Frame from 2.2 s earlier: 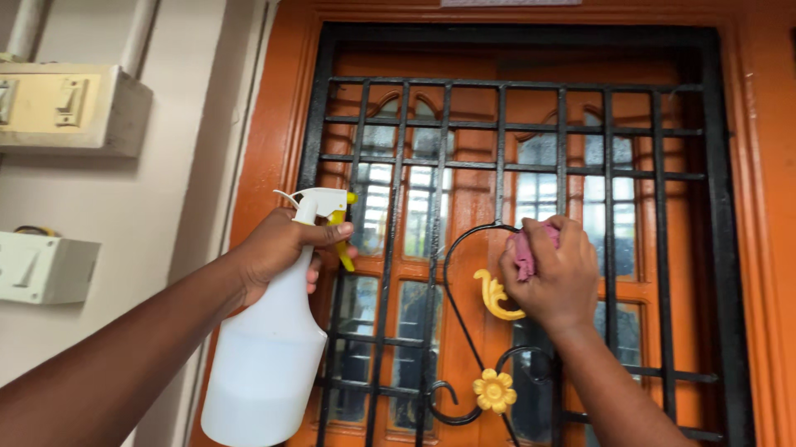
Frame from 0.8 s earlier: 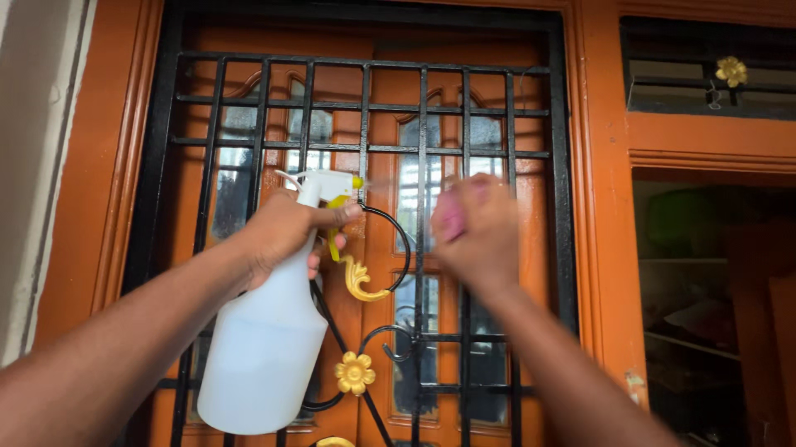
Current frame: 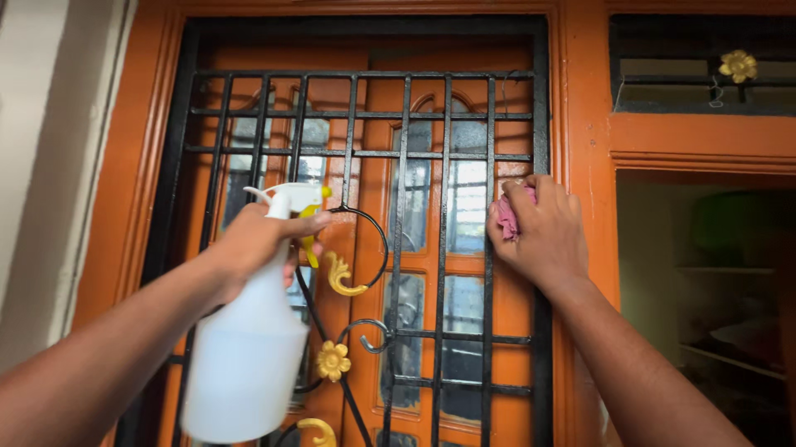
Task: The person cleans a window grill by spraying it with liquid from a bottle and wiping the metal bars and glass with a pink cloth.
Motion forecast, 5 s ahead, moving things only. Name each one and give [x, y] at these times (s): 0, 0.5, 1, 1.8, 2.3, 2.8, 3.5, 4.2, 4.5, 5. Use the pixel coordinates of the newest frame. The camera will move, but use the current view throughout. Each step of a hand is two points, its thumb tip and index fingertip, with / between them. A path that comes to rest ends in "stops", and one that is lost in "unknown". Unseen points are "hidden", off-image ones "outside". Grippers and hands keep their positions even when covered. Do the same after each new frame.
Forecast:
white spray bottle with yellow trigger: [255, 323] [86, 340] [9, 333] [62, 303] [71, 307] [87, 303] [97, 305] [98, 306] [101, 305] [92, 309]
pink cloth: [512, 214] [508, 210] [354, 194] [280, 161] [255, 234] [237, 287] [277, 156] [249, 228] [272, 154] [235, 258]
left hand: [331, 221]/[320, 236] [182, 224]/[172, 233] [106, 225]/[109, 228] [110, 224]/[114, 223] [116, 232]/[124, 230] [128, 224]/[136, 216] [135, 230]/[142, 231] [132, 231]/[140, 228] stops
right hand: [495, 211]/[507, 188] [485, 213]/[499, 189] [335, 194]/[351, 171] [259, 159]/[294, 148] [249, 228]/[265, 213] [245, 284]/[251, 252] [276, 151]/[287, 139] [251, 231]/[254, 216] [278, 164]/[278, 136] [236, 251]/[244, 232]

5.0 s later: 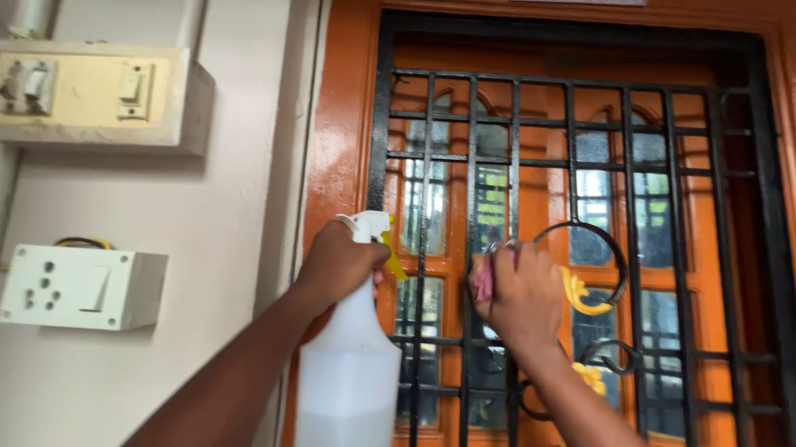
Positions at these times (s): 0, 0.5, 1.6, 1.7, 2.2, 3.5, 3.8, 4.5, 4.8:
pink cloth: [484, 278] [485, 208] [470, 302] [456, 275] [454, 166] [455, 164] [457, 197] [456, 205] [457, 163]
right hand: [478, 270]/[499, 251] [480, 205]/[504, 195] [455, 292]/[477, 265] [443, 268]/[464, 242] [444, 169]/[468, 149] [448, 184]/[476, 150] [449, 201]/[478, 183] [448, 213]/[472, 192] [448, 173]/[477, 149]

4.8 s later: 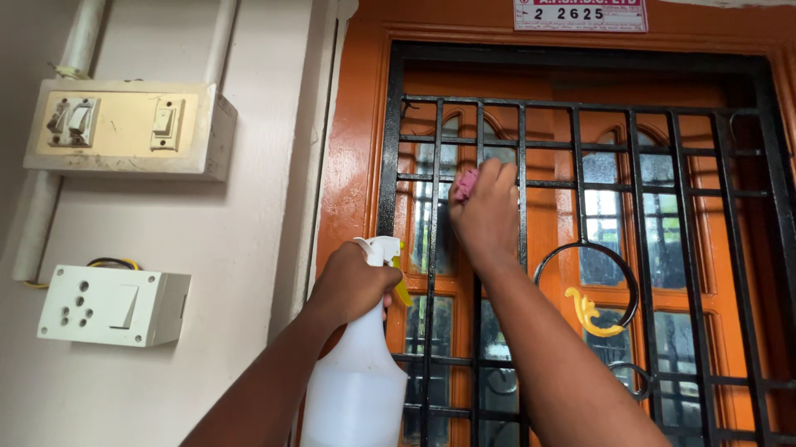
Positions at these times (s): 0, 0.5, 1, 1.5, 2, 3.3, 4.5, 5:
pink cloth: [466, 185] [467, 305] [467, 210] [466, 266] [461, 267] [461, 256] [467, 204] [468, 253]
right hand: [457, 195]/[485, 172] [453, 295]/[482, 278] [458, 213]/[482, 197] [456, 263]/[482, 248] [453, 264]/[479, 245] [455, 253]/[480, 237] [459, 209]/[484, 189] [455, 247]/[485, 236]

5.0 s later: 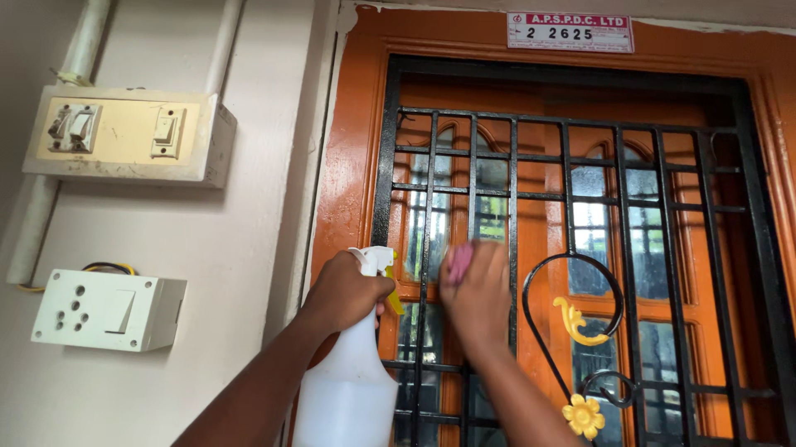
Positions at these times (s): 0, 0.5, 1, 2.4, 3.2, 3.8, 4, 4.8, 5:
pink cloth: [460, 262] [456, 267] [459, 250] [457, 284] [457, 215] [454, 335] [457, 293] [476, 288] [477, 315]
right hand: [448, 256]/[477, 246] [448, 264]/[474, 247] [447, 246]/[473, 236] [445, 280]/[473, 263] [449, 223]/[476, 199] [444, 325]/[470, 307] [447, 293]/[472, 267] [448, 286]/[493, 274] [450, 305]/[490, 292]

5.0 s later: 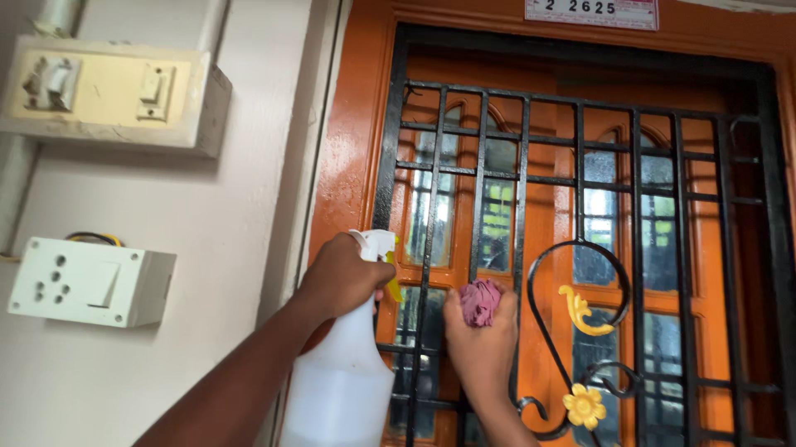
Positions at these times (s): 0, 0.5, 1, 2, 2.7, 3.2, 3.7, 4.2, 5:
white spray bottle with yellow trigger: [346, 360] [346, 359] [342, 362] [340, 360] [342, 361] [341, 359] [344, 360] [342, 357] [317, 352]
pink cloth: [480, 302] [477, 183] [459, 302] [454, 222] [453, 227] [455, 213] [421, 318] [420, 169] [407, 291]
left hand: [388, 270]/[377, 266] [386, 272]/[379, 269] [385, 272]/[375, 267] [384, 270]/[376, 272] [387, 269]/[376, 270] [384, 268]/[374, 268] [387, 269]/[376, 270] [387, 272]/[378, 273] [357, 264]/[353, 267]
right hand: [453, 291]/[494, 279] [461, 178]/[496, 170] [452, 305]/[478, 272] [450, 232]/[471, 207] [453, 241]/[476, 203] [455, 218]/[480, 197] [411, 312]/[432, 288] [417, 182]/[436, 155] [400, 286]/[425, 261]

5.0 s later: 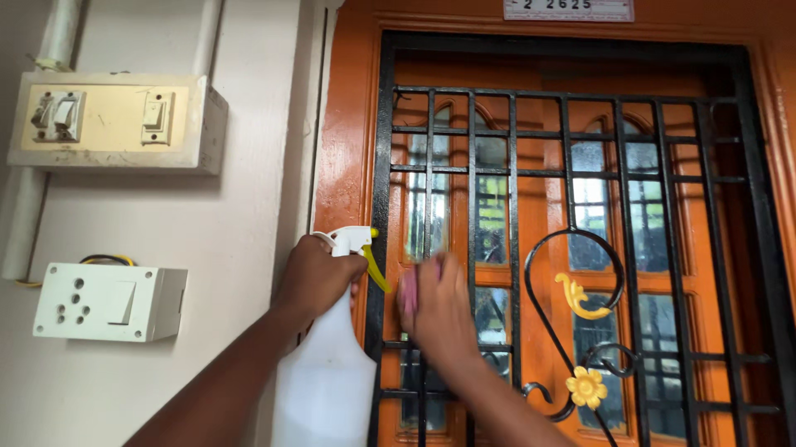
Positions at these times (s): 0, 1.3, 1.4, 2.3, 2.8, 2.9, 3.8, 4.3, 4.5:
pink cloth: [409, 291] [403, 324] [403, 314] [406, 204] [401, 324] [400, 322] [407, 238] [402, 281] [405, 201]
right hand: [403, 286]/[424, 260] [401, 331]/[419, 292] [401, 318]/[418, 282] [406, 215]/[420, 187] [402, 332]/[416, 292] [405, 332]/[414, 289] [403, 236]/[417, 216] [399, 282]/[416, 253] [405, 214]/[420, 188]

